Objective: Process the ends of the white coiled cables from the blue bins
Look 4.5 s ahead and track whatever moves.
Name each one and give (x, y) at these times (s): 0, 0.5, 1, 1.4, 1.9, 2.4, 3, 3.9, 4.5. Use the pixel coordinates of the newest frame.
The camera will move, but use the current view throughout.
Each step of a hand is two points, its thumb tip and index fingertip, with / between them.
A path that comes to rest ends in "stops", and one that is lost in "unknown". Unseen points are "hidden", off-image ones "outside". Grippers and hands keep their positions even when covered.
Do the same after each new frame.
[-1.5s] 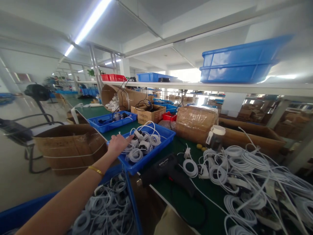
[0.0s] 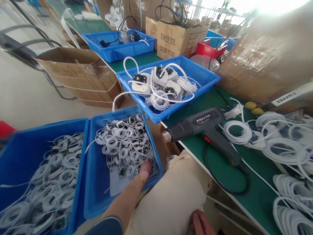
white coiled cable with plug: (151, 167) (142, 171) (106, 188) hidden hidden hidden outside outside outside
left hand: (154, 167)/(153, 162) (144, 166)/(142, 164) (112, 181)/(113, 174) unknown

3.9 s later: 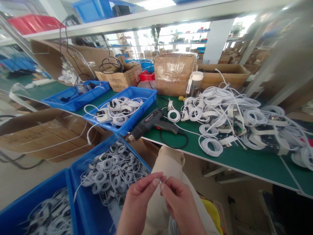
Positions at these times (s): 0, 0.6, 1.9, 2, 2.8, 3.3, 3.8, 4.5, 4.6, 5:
white coiled cable with plug: (173, 227) (174, 225) (181, 213) (182, 214) (187, 218) (173, 214) (174, 212) (174, 214) stops
left hand: (159, 180)/(160, 175) (162, 180)/(164, 175) (176, 188)/(177, 182) unknown
right hand: (159, 183)/(164, 196) (162, 180)/(166, 194) (181, 167)/(177, 179) (181, 166)/(178, 178) (181, 172)/(181, 184) (171, 176)/(171, 187) (172, 178)/(174, 190) stops

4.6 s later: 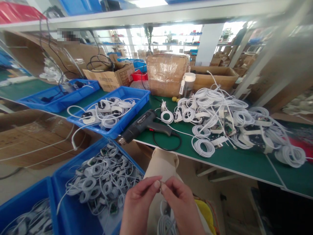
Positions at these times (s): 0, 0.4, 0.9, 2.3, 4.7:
left hand: (159, 183)/(160, 179) (161, 184)/(162, 180) (158, 181)/(160, 176) (161, 186)/(163, 181) (168, 196)/(172, 197)
right hand: (162, 185)/(165, 198) (162, 184)/(166, 197) (163, 186)/(160, 199) (164, 186)/(165, 203) (179, 176)/(175, 190)

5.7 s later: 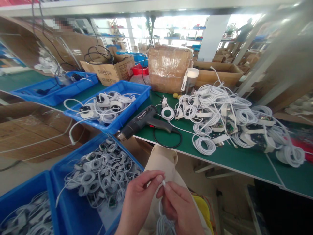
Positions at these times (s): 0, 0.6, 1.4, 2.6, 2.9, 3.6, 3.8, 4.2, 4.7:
right hand: (165, 182)/(160, 200) (166, 183)/(161, 201) (167, 183)/(166, 202) (167, 183)/(163, 196) stops

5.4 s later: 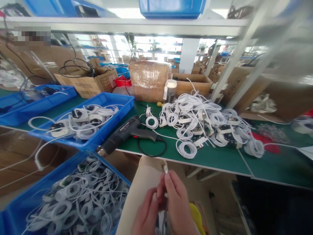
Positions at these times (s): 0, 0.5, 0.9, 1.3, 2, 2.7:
white coiled cable with plug: (161, 223) (170, 227) outside outside stops
right hand: (166, 172)/(160, 184) (169, 175)/(164, 188) (163, 184)/(159, 198) (147, 196)/(147, 216) stops

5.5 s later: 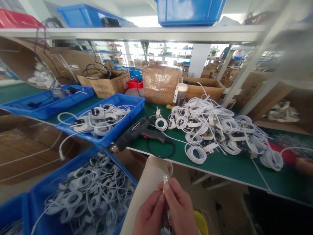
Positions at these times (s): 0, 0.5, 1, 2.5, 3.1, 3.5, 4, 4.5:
white coiled cable with plug: (166, 228) (169, 229) outside outside outside outside stops
left hand: (167, 194)/(170, 193) (168, 198)/(170, 207) unknown
right hand: (165, 182)/(158, 191) (168, 183)/(165, 199) (172, 178)/(174, 198) (160, 195)/(160, 213) (158, 192)/(156, 209) (158, 191)/(153, 206) (157, 193)/(153, 208) (161, 188)/(156, 208)

